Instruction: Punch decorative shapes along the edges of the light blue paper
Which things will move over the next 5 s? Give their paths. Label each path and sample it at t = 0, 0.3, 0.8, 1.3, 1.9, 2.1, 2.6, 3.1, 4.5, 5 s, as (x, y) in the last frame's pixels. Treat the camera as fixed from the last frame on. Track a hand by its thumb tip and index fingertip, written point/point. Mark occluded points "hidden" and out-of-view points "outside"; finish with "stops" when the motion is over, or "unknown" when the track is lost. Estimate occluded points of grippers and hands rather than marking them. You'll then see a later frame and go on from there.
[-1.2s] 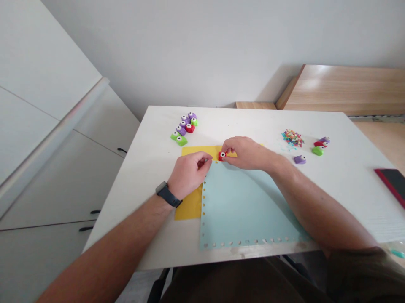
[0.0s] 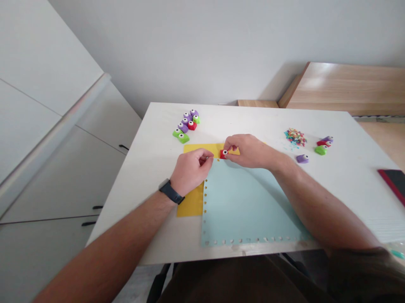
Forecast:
left hand: (213, 159)/(214, 159) (213, 158)/(214, 158) (213, 158)/(213, 158) (213, 159)/(213, 159) (213, 159)/(214, 160) (213, 159)/(214, 159) (212, 159)/(213, 159) (211, 156)/(214, 152) (219, 166)/(229, 160) (219, 167)/(229, 159)
right hand: (228, 155)/(227, 153) (229, 155)/(228, 153) (228, 158)/(228, 155) (228, 162)/(227, 159) (228, 161)/(224, 161) (228, 161)/(224, 160) (228, 161)/(225, 160) (228, 155)/(227, 156) (227, 157)/(231, 162) (226, 157)/(230, 163)

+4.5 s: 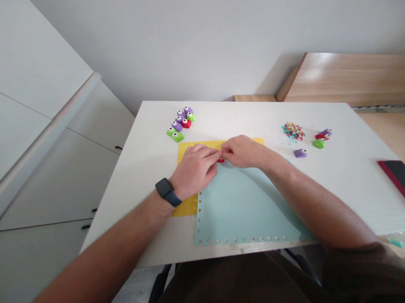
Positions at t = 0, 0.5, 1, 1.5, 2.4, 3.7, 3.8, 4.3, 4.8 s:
red craft punch: (221, 159) (220, 159) (220, 158) (220, 156) (218, 152) (216, 153) (217, 153) (216, 154) (218, 149)
light blue paper sheet: (246, 199) (246, 199) (246, 199) (246, 198) (246, 194) stops
left hand: (215, 164)/(225, 157) (214, 165)/(225, 157) (211, 163)/(215, 147) (210, 162)/(213, 154) (210, 160)/(212, 155) (213, 160)/(210, 162) stops
right hand: (223, 154)/(227, 160) (222, 154)/(226, 161) (220, 154)/(229, 159) (222, 158)/(217, 156) (221, 154)/(215, 151) (221, 155)/(214, 151) (221, 155)/(214, 152) (219, 155)/(214, 152) (222, 151)/(216, 148)

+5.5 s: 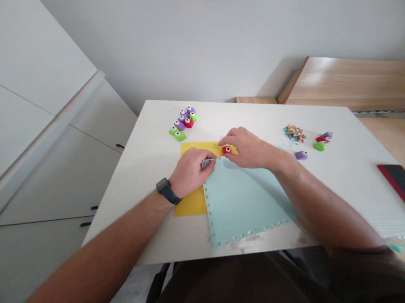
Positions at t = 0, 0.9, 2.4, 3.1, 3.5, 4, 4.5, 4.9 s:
left hand: (214, 162)/(215, 161) (216, 163)/(215, 164) (216, 162)/(216, 166) (216, 163)/(216, 167) (215, 163)/(215, 164) (214, 161)/(214, 154) (218, 158)/(216, 150) (217, 158)/(217, 152)
right hand: (227, 153)/(220, 148) (220, 154)/(220, 159) stops

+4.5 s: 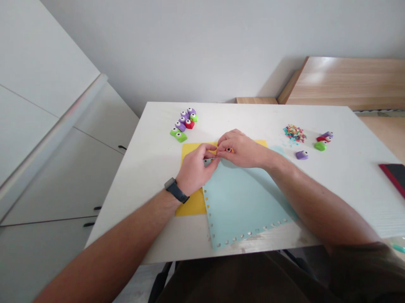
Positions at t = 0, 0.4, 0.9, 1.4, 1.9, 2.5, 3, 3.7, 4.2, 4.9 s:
red craft punch: (228, 151) (228, 151) (228, 151) (228, 151) (228, 151) (228, 151) (228, 151) (227, 150) (220, 154) (219, 154)
left hand: (219, 159)/(216, 151) (217, 158)/(218, 153) (216, 158)/(216, 153) (215, 157)/(214, 153) (216, 156)/(212, 152) (215, 156)/(212, 152) (216, 155)/(212, 151) (208, 160)/(211, 149) (205, 166)/(205, 161) (209, 162)/(210, 162)
right hand: (220, 153)/(219, 157) (222, 156)/(221, 158) (222, 158)/(220, 159) (222, 160)/(220, 160) (220, 155)/(217, 154) (261, 128)/(260, 130) unknown

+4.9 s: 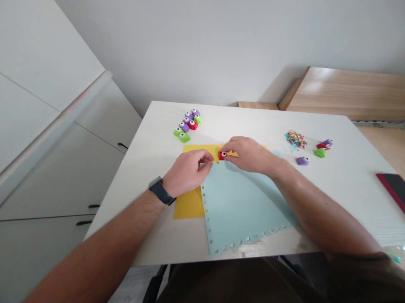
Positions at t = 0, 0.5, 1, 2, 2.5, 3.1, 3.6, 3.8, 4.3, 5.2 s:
left hand: (212, 163)/(213, 164) (212, 164)/(213, 163) (212, 163)/(213, 163) (212, 163)/(213, 162) (211, 163)/(212, 162) (211, 164)/(212, 162) (211, 164)/(212, 162) (211, 164)/(212, 162) (211, 164)/(212, 162) (209, 164)/(220, 157)
right hand: (227, 155)/(222, 154) (226, 155)/(221, 155) (226, 156)/(221, 155) (227, 157)/(221, 155) (226, 157)/(221, 155) (226, 160)/(222, 159) (228, 163)/(223, 162) (228, 162)/(223, 162) (228, 161)/(223, 159) (234, 158)/(233, 159)

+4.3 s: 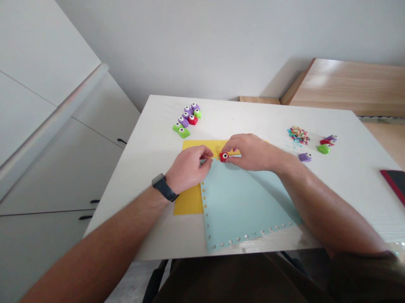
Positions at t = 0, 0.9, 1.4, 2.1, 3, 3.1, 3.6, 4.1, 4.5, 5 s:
left hand: (211, 160)/(212, 158) (209, 160)/(221, 153) (214, 161)/(221, 153) (224, 164)/(223, 152) (227, 165)/(225, 155) (226, 165)/(224, 153) (213, 153)/(216, 148) (219, 157)/(228, 150) (216, 160)/(231, 155) (215, 162)/(230, 156)
right hand: (229, 157)/(224, 155) (235, 154)/(234, 155) (234, 153)/(234, 155) (233, 153)/(234, 155) (234, 151)/(234, 153) (234, 148)/(233, 150) (224, 153)/(231, 156) (223, 154)/(229, 158) stops

